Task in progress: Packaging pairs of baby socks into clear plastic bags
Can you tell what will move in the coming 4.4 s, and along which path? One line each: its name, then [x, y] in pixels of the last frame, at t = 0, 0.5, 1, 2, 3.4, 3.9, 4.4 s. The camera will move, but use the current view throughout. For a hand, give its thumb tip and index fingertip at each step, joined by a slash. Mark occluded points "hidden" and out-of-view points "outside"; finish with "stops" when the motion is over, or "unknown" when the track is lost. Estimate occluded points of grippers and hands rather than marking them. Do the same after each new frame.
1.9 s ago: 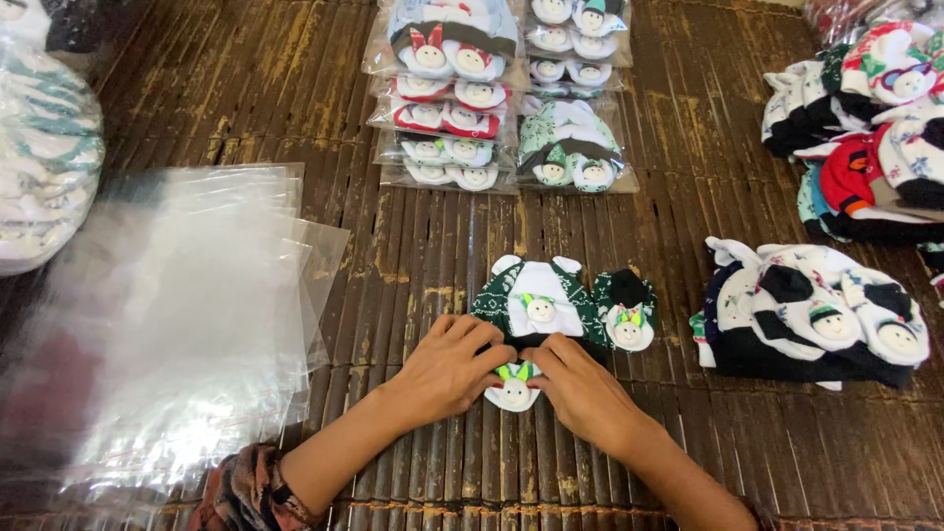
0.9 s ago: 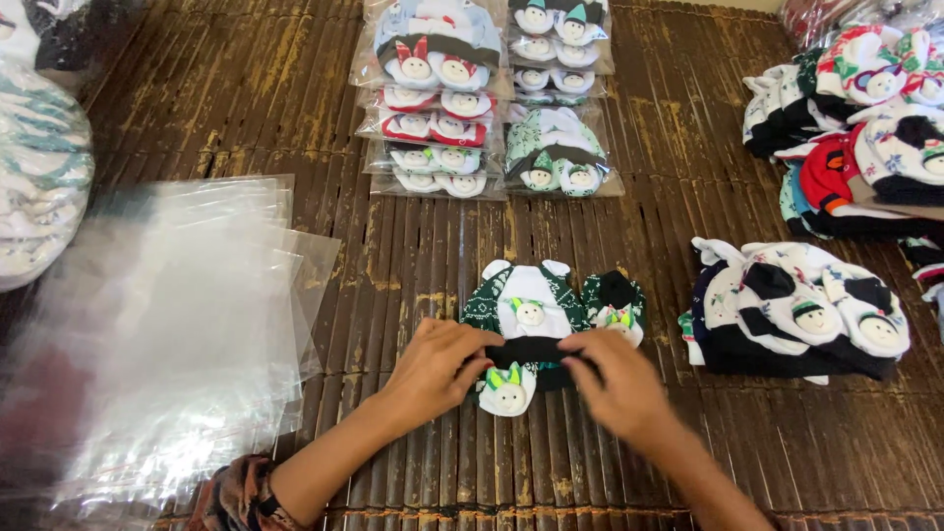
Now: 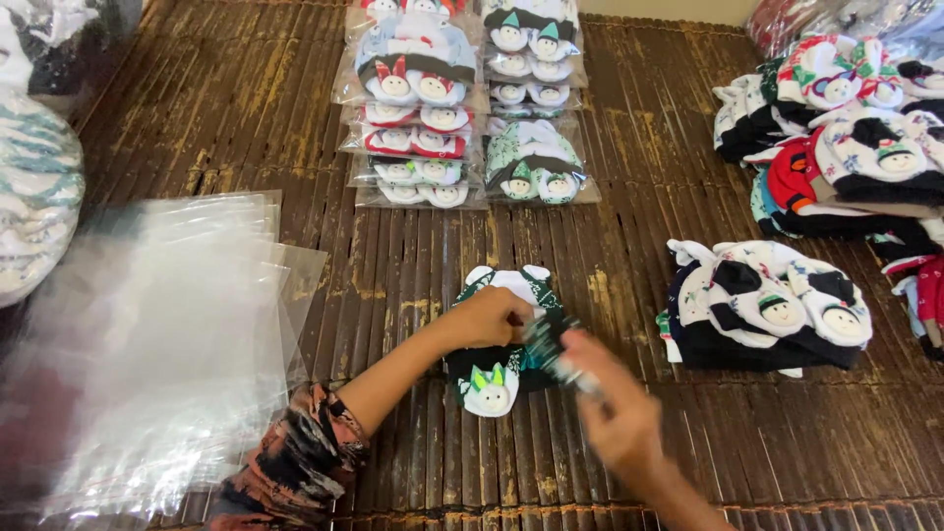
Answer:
baby sock with bunny face: [561, 358] [545, 375] [543, 387] stops
left hand: [511, 337]/[522, 339] [539, 354]/[541, 347] [520, 375]/[526, 362] [524, 377]/[528, 372] [464, 376]/[480, 371] [450, 364]/[446, 310] [445, 363]/[458, 324]
right hand: [583, 386]/[571, 352] [545, 395]/[534, 367] [589, 398]/[583, 383] [556, 398]/[561, 391] [563, 342]/[547, 336] [556, 357]/[552, 325] [558, 355]/[549, 332]

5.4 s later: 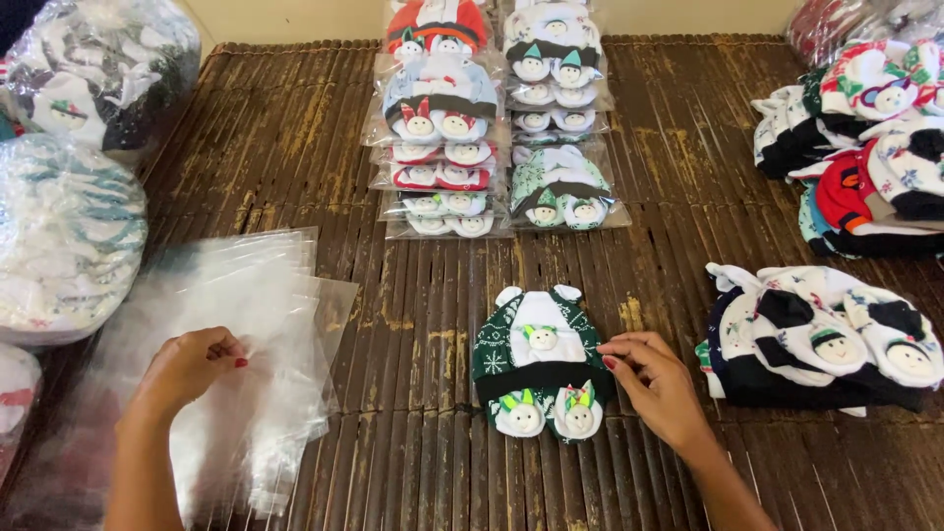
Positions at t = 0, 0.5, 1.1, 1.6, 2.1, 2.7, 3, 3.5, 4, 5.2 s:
green and white patterned baby hat: [538, 344] [538, 344] [538, 344] [538, 344] [537, 352] [664, 449] [560, 419] [559, 423] [559, 407] [557, 404]
baby sock with bunny face: [519, 416] [519, 416] [519, 416] [519, 416] [506, 430] outside [567, 508] [565, 515] [567, 503] [559, 499]
baby sock with bunny face: [577, 414] [577, 414] [577, 414] [577, 414] [573, 421] outside [622, 481] hidden hidden [615, 462]
clear plastic bag: [236, 369] [421, 347] [523, 326] [532, 312] [516, 312] [517, 323] [513, 327] [503, 321] [509, 325] [513, 311]
left hand: [233, 364]/[236, 364] [424, 322]/[423, 323] [543, 418]/[561, 357] [508, 346]/[515, 340] [515, 339]/[526, 328] [556, 389]/[568, 388] [537, 395]/[555, 370] [537, 359]/[549, 364] [574, 401]/[592, 360] [551, 404]/[565, 389]
right hand: [611, 366]/[601, 351] [562, 401]/[560, 349] [584, 350]/[581, 360] [618, 343]/[626, 348] [557, 365]/[565, 339] [714, 490]/[718, 415] [587, 425]/[599, 397] [544, 441]/[537, 385] [547, 421]/[548, 358] [593, 418]/[586, 395]

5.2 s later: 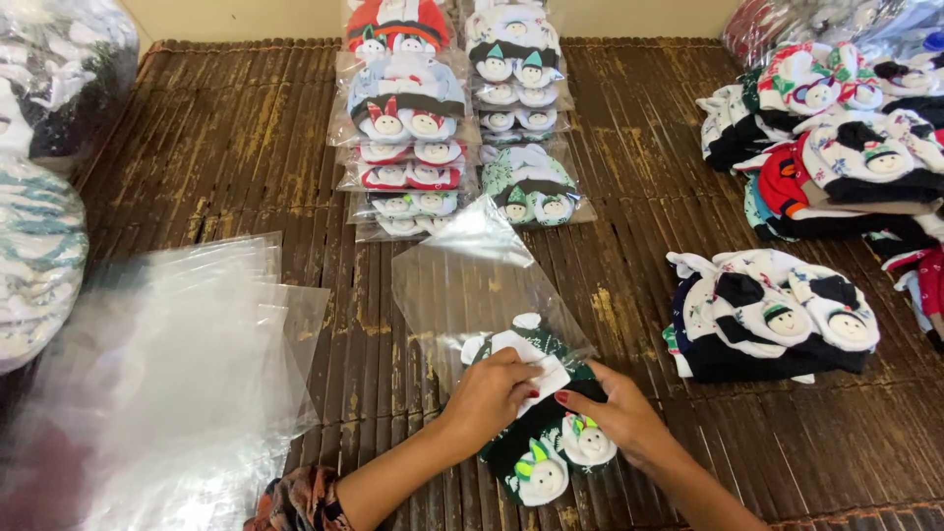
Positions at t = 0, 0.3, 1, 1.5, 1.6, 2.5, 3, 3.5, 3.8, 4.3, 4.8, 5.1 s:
green and white patterned baby hat: [531, 386] [534, 370] [515, 350] [521, 353] [538, 360] [534, 318] [523, 319] [509, 281] stops
baby sock with bunny face: [538, 476] [528, 454] [528, 439] [526, 448] [530, 453] [516, 403] [510, 380] [497, 335] [508, 325] [503, 335] [501, 337] [502, 329]
baby sock with bunny face: [587, 441] [584, 427] [571, 399] [577, 420] [590, 436] hidden hidden hidden [554, 325] [551, 324] [550, 328] [552, 320]
clear plastic bag: [484, 302] [486, 303] [485, 317] [501, 320] [527, 324] [532, 320] [524, 328] stops
left hand: [524, 390]/[538, 375] [525, 386]/[531, 384] [552, 418]/[551, 359] [525, 417]/[573, 414] [531, 425]/[577, 420] [547, 406]/[570, 380] [557, 418]/[578, 391] [555, 412]/[573, 389] [544, 374]/[535, 379] [466, 359]/[450, 308] [449, 352]/[447, 348] [456, 355]/[455, 350]
right hand: [564, 401]/[557, 380] [573, 388]/[571, 366] [588, 387]/[594, 362] [595, 388]/[586, 370] [616, 410]/[612, 395] [522, 404]/[517, 344] [500, 395]/[502, 340] [500, 330]/[495, 291] [522, 431]/[517, 371] [593, 335]/[587, 339] [601, 343]/[595, 351] [597, 337]/[589, 342]

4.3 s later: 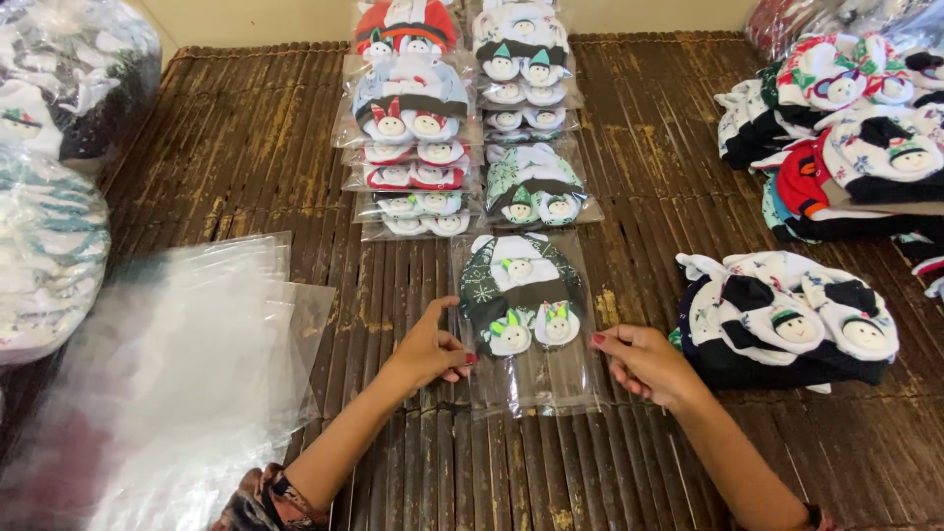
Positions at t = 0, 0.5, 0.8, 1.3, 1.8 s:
clear plastic bag: [528, 322] [527, 328] [527, 322] [529, 301] [527, 303]
left hand: [469, 358]/[456, 306] [453, 351]/[451, 346] [460, 354]/[460, 348] [449, 351]/[462, 338] [470, 335]/[450, 301]
right hand: [602, 336]/[596, 340] [609, 345]/[604, 353] [605, 339]/[598, 343] [604, 359]/[596, 356] [589, 324]/[603, 307]

